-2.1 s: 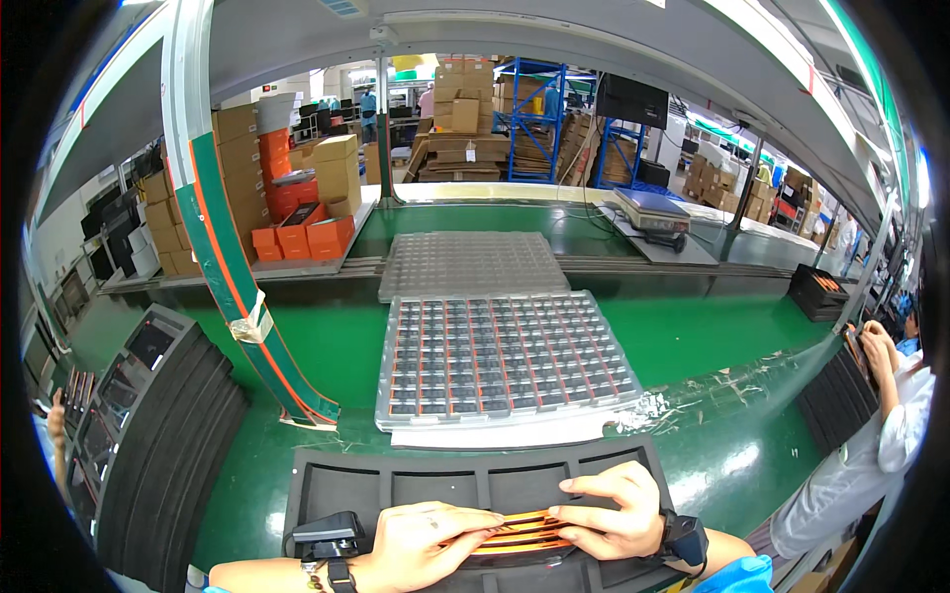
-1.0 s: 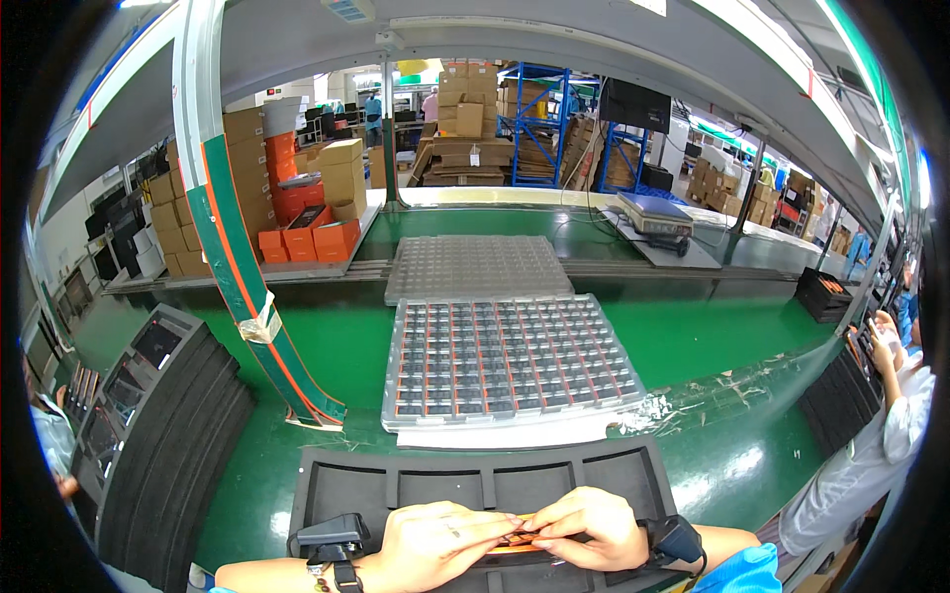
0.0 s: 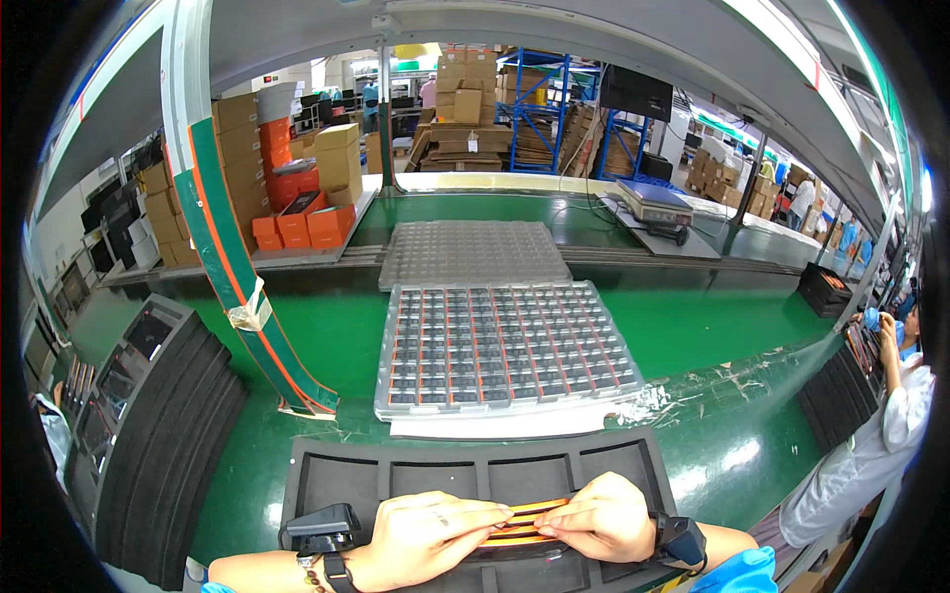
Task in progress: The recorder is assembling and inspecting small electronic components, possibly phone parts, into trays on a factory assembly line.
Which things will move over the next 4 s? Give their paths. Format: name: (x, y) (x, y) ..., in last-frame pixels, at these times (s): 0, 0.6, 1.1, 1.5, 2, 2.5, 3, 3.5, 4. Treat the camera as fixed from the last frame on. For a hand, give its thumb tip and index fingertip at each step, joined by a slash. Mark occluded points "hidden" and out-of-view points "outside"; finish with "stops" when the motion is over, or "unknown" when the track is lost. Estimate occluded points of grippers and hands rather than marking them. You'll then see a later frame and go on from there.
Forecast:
bunch of orange-edged phones: (522, 525) (525, 525) (537, 531) (534, 526) (534, 528) (550, 528) (517, 512) (476, 475) (491, 497)
right hand: (547, 534)/(549, 524) (558, 528)/(549, 525) (569, 521)/(578, 520) (563, 537)/(564, 529) (555, 547)/(557, 537) (572, 560)/(570, 542) (573, 508)/(558, 498) (531, 495)/(496, 489) (530, 514)/(500, 505)

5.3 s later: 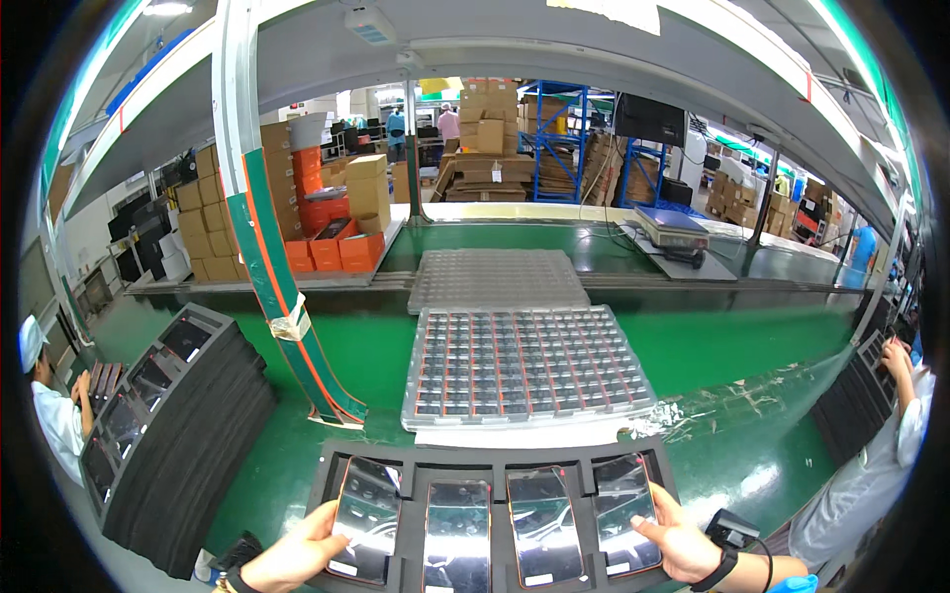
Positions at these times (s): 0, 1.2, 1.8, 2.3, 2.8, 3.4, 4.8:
bunch of orange-edged phones: (499, 525) (678, 543) (750, 547) (759, 531) (774, 490) (778, 484) (761, 494)
black four-slot foam tray: (497, 526) (652, 542) (742, 547) (751, 531) (768, 493) (773, 486) (757, 496)
black four-slot foam tray: hidden hidden hidden (746, 481) (746, 481) (746, 481) (756, 505)
left hand: (347, 531)/(347, 503) (485, 526)/(499, 522) (646, 448)/(662, 460) (648, 512)/(632, 464) (687, 453)/(671, 418) (709, 393)/(689, 391) (686, 407)/(674, 397)
right hand: (638, 525)/(639, 481) (748, 547)/(729, 543) unknown

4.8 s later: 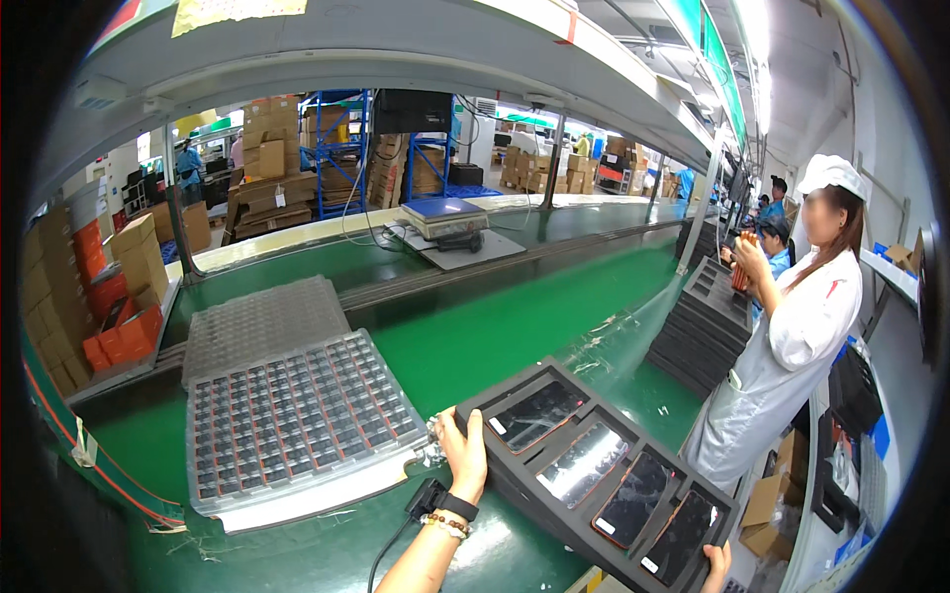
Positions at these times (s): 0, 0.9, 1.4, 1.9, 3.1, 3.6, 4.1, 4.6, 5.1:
bunch of orange-edged phones: (606, 480) (611, 474) (596, 443) (591, 423) stops
black four-slot foam tray: (603, 480) (604, 474) (593, 446) (586, 424) stops
black four-slot foam tray: (576, 531) (571, 524) (560, 488) (543, 465) stops
left hand: (476, 414)/(461, 406) (471, 431)/(452, 422) (524, 432)/(487, 418) (150, 562)/(133, 537) unknown
right hand: (713, 546)/(702, 543) (715, 542)/(703, 535) (697, 517)/(678, 504) outside/(523, 589) (431, 421)/(428, 415) (422, 422)/(421, 417) (421, 428)/(420, 427) (426, 433)/(429, 429) (425, 428)/(427, 425)

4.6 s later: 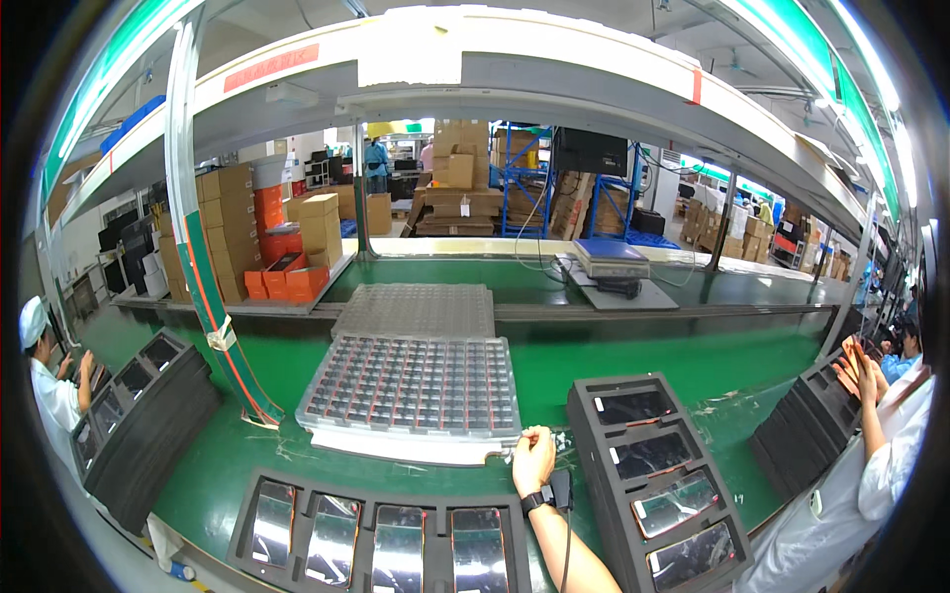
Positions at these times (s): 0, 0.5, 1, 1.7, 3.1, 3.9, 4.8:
black four-slot foam tray: (371, 544) (371, 544) (371, 544) (371, 544) (339, 504) (352, 504) (352, 504)
bunch of orange-edged phones: (367, 544) (367, 544) (367, 544) (367, 544) (337, 504) (361, 504) (352, 495)
left hand: outside outside outside outside (261, 491)/(252, 472) (315, 517)/(296, 479) (349, 505)/(358, 518)
right hand: (526, 440)/(530, 437) (527, 436)/(530, 433) (520, 433)/(522, 431) (523, 441)/(524, 442) (465, 481)/(464, 470) (469, 450)/(467, 447) (471, 452)/(469, 448)

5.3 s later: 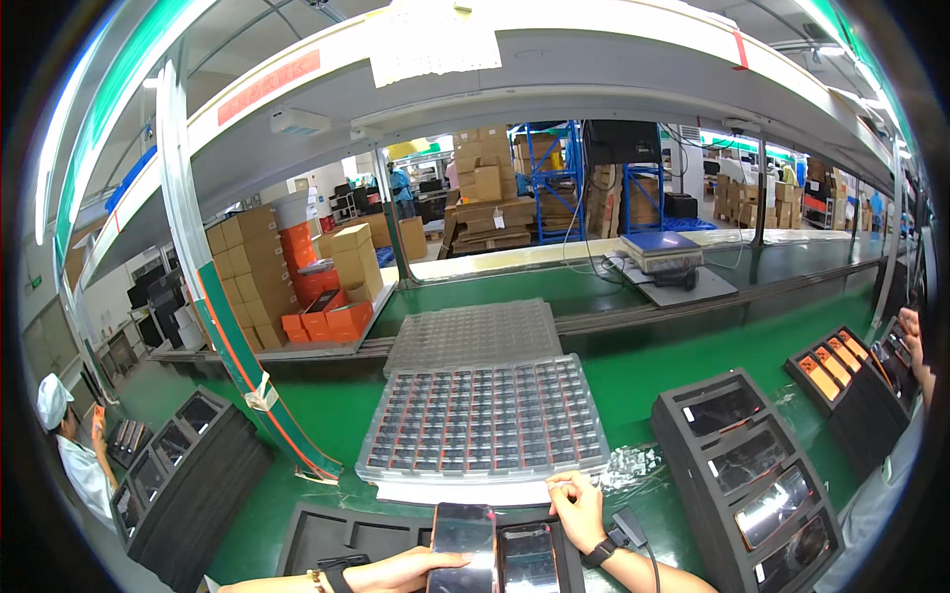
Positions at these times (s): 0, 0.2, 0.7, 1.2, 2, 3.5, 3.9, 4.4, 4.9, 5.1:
bunch of orange-edged phones: (463, 550) (516, 552) (522, 562) (469, 577) (469, 588) (481, 586) stops
left hand: (469, 559)/(483, 563) (526, 562)/(534, 564) (530, 567)/(529, 573) outside/(415, 587) outside/(425, 577) outside/(426, 577) outside/(427, 578) outside/(427, 576) outside/(431, 575) (430, 592)/(435, 564)
right hand: (550, 488)/(549, 484) (556, 488)/(555, 486) (568, 479)/(565, 477) (567, 486)/(568, 481) (476, 457)/(471, 446) (493, 444)/(492, 437) (495, 436)/(493, 428) (496, 432)/(496, 424) (496, 422)/(497, 416) (479, 430)/(478, 422)

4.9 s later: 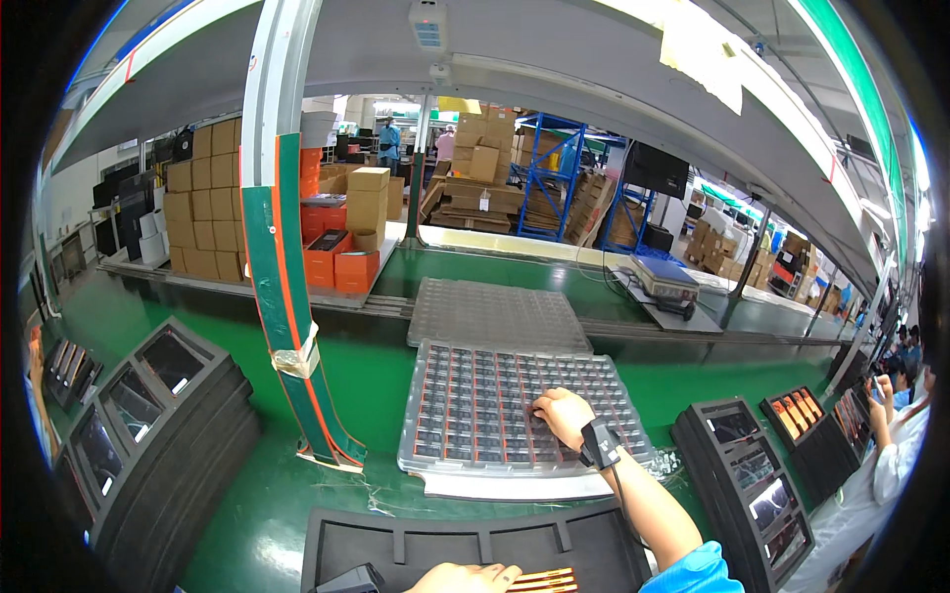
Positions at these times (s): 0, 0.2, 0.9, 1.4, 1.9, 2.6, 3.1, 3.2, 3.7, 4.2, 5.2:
bunch of orange-edged phones: (542, 581) (541, 580) (522, 586) (529, 584) (536, 582) (534, 585) (529, 584) (528, 584) (540, 582) (535, 582) (544, 579)
left hand: outside/(512, 579) outside/(526, 566) (505, 583)/(514, 571) (509, 581)/(515, 569) (510, 580)/(517, 567) (510, 581)/(516, 567) (510, 580)/(522, 566) (514, 585)/(526, 570) (508, 583)/(522, 569) (508, 582)/(521, 568) (511, 591)/(533, 571)
right hand: (538, 413)/(537, 407) (537, 420)/(535, 412) (526, 592)/(513, 576) (534, 577)/(525, 557) (557, 566)/(555, 556) (552, 577)/(552, 569) (542, 587)/(543, 570) (544, 589)/(543, 573) (565, 573)/(572, 562) (555, 587)/(566, 574) (562, 588)/(567, 579)

